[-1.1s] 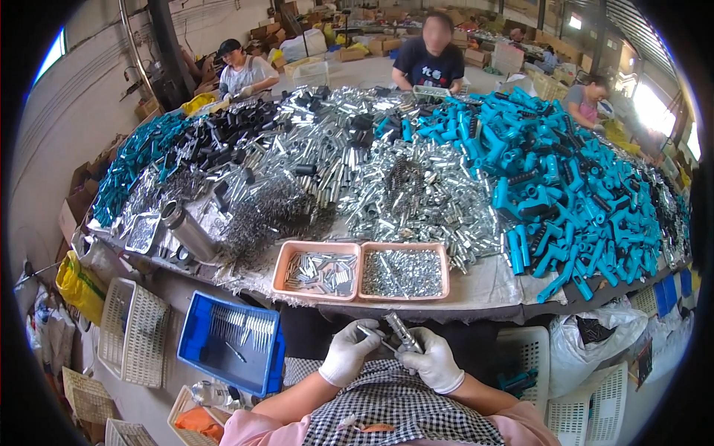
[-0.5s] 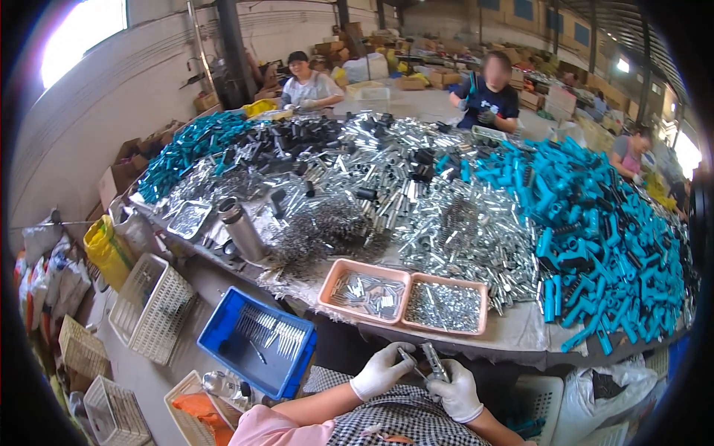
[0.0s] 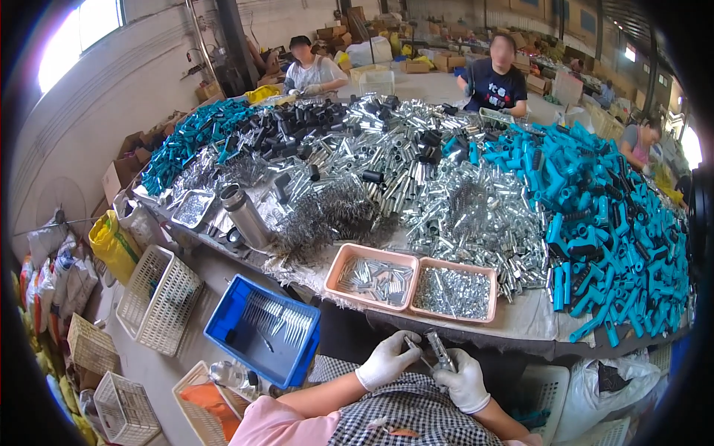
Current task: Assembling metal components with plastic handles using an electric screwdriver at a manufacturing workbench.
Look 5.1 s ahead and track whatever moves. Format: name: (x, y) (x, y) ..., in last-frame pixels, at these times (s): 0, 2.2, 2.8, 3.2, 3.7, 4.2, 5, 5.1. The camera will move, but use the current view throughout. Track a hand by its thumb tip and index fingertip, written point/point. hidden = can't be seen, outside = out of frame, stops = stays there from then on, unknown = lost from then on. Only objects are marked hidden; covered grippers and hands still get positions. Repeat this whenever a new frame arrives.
silver metal valve body: (441, 351) (449, 355) (454, 365) (458, 368) (459, 367) (457, 356) (468, 365) (465, 367)
thin metal valve rod: (417, 351) (416, 334) (419, 341) (429, 350) (431, 353) (429, 340) (442, 348) (441, 349)
left hand: (419, 351)/(419, 341) (407, 333)/(411, 327) (407, 326)/(416, 330) (420, 337)/(429, 340) (424, 344)/(431, 347) (421, 329)/(431, 333) (438, 335)/(443, 341) (436, 336)/(441, 342)
right hand: (435, 375)/(438, 361) (448, 368)/(458, 355) (453, 376)/(463, 363) (457, 378)/(465, 365) (458, 379)/(467, 366) (458, 369)/(469, 356) (467, 376)/(477, 365) (465, 377)/(474, 365)

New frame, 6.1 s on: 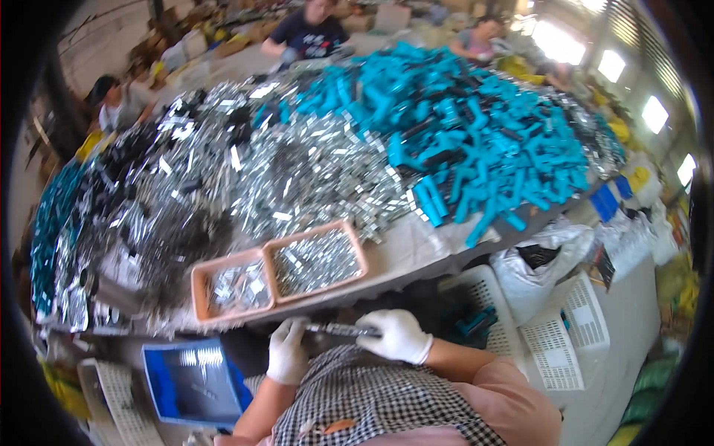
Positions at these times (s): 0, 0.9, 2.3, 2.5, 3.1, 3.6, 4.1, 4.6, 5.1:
silver metal valve body: (350, 330) (348, 328) (350, 326) (349, 326) (345, 326) (344, 330) (346, 328) (350, 327) (375, 309)
thin metal valve rod: (314, 327) (314, 325) (311, 324) (308, 322) (295, 324) (301, 326) (313, 326) hidden hidden
left hand: (303, 321)/(312, 320) (296, 317)/(307, 318) (294, 318)/(304, 316) (292, 317)/(303, 314) (308, 323)/(301, 321) (308, 325)/(308, 324) (301, 319)/(311, 319) (311, 316)/(327, 319) (341, 289)/(356, 282)

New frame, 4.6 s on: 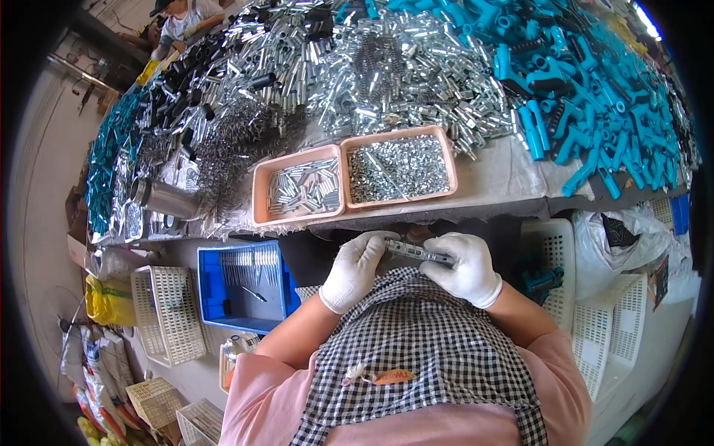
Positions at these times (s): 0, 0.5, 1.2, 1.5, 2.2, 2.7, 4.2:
silver metal valve body: (422, 253) (453, 238) (513, 217) (511, 212) (445, 241) (432, 271) hidden
teal plastic pistol handle: (531, 133) (531, 133) (530, 145) (537, 128) (398, 222) (385, 270) (406, 245)
left hand: (381, 234)/(397, 239) (422, 207)/(439, 202) (516, 139)/(519, 135) (507, 138)/(514, 124) (365, 231)/(379, 204) (368, 284)/(373, 256) (380, 240)/(377, 233)
right hand: (423, 268)/(429, 250) (452, 253)/(462, 233) (514, 237)/(517, 228) (511, 229)/(515, 221) (441, 256)/(448, 235) (406, 295)/(417, 263) (403, 261)/(412, 240)

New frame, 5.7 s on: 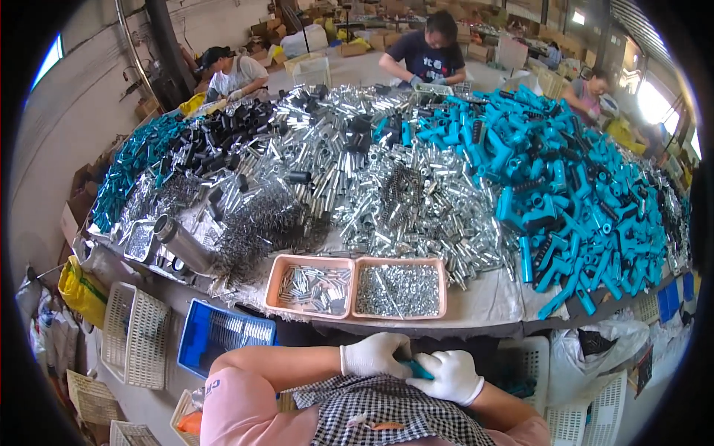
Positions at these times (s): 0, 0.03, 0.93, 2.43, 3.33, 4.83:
teal plastic pistol handle: (417, 369) (417, 369) (412, 384) (387, 375) (422, 354) (413, 369)
left hand: (407, 377)/(404, 361) (409, 378)/(406, 360) (387, 390)/(406, 376) (377, 389)/(372, 373) (393, 283)/(392, 279) (395, 370)/(399, 360)
right hand: (409, 382)/(418, 363) (411, 382)/(419, 364) (420, 397)/(407, 378) (405, 387)/(398, 366) (434, 376)/(437, 350) (413, 384)/(418, 358)

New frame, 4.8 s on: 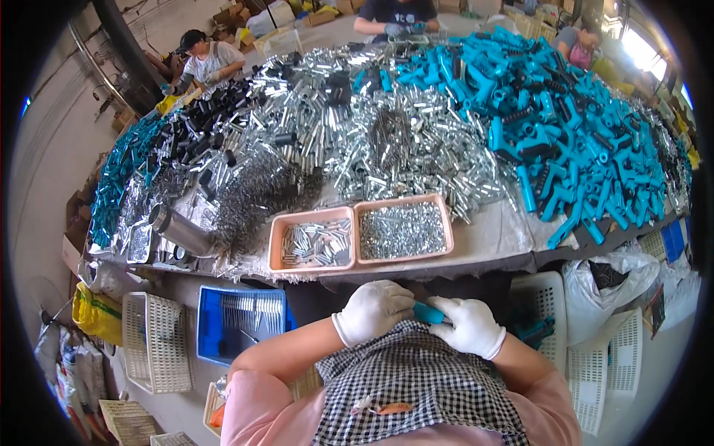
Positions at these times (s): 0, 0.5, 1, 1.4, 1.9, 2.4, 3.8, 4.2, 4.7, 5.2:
teal plastic pistol handle: (428, 314) (424, 317) (430, 315) (425, 311) (412, 298) (456, 280) (422, 314) (408, 281) (428, 218) (407, 249)
black plastic sleeve: (284, 139) (284, 139) (284, 139) (284, 139) (284, 139) (284, 139) (284, 139) (284, 139) (301, 151) (326, 169)
left hand: (410, 318)/(412, 307) (405, 322)/(406, 311) (411, 323)/(415, 311) (408, 312)/(407, 304) (413, 297)/(406, 291) (414, 253)/(405, 251) (397, 326)/(403, 305) (394, 287)/(395, 267) (282, 150)/(291, 137) (324, 158)/(328, 164)
right hand: (431, 331)/(431, 303) (430, 334)/(427, 308) (432, 331)/(430, 306) (425, 328)/(426, 301) (432, 318)/(418, 296) (467, 300)/(458, 273) (427, 333)/(412, 300) (411, 300)/(400, 260) (443, 229)/(428, 223) (435, 259)/(402, 257)

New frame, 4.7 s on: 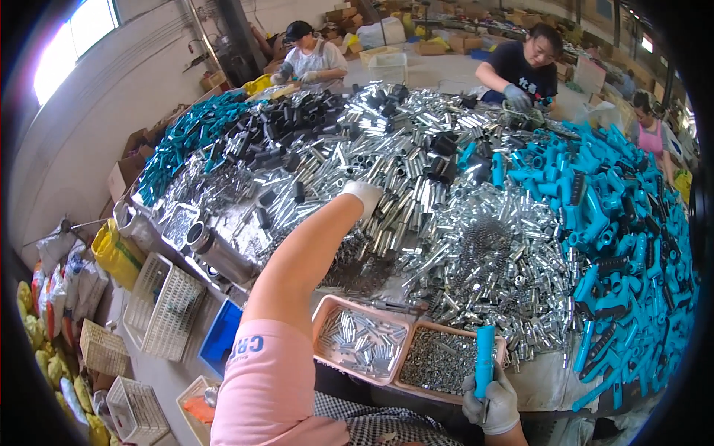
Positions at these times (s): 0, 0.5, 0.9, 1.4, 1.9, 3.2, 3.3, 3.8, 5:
teal plastic pistol handle: (484, 362) (449, 395) (416, 431) (397, 435) (407, 393) (412, 415) (418, 417) (425, 428) (403, 403)
black plastic sleeve: (383, 236) (404, 284) (419, 407) (412, 413) (411, 387) (417, 415) (422, 417) (427, 430) (406, 401)
left hand: (361, 207)/(375, 193) (407, 272)/(408, 270) (417, 397)/(431, 379) (421, 422)/(429, 417) (415, 413)/(413, 405) (414, 428)/(412, 412) (419, 431)/(417, 415) (427, 433)/(426, 418) (413, 422)/(414, 407)
right hand: (492, 385)/(481, 361) (469, 419)/(440, 394) (421, 444)/(408, 422) (404, 445)/(399, 433) (518, 304)/(519, 296) (438, 435)/(441, 426) (445, 436)/(447, 426) (427, 445)/(447, 403) (597, 324)/(595, 309)

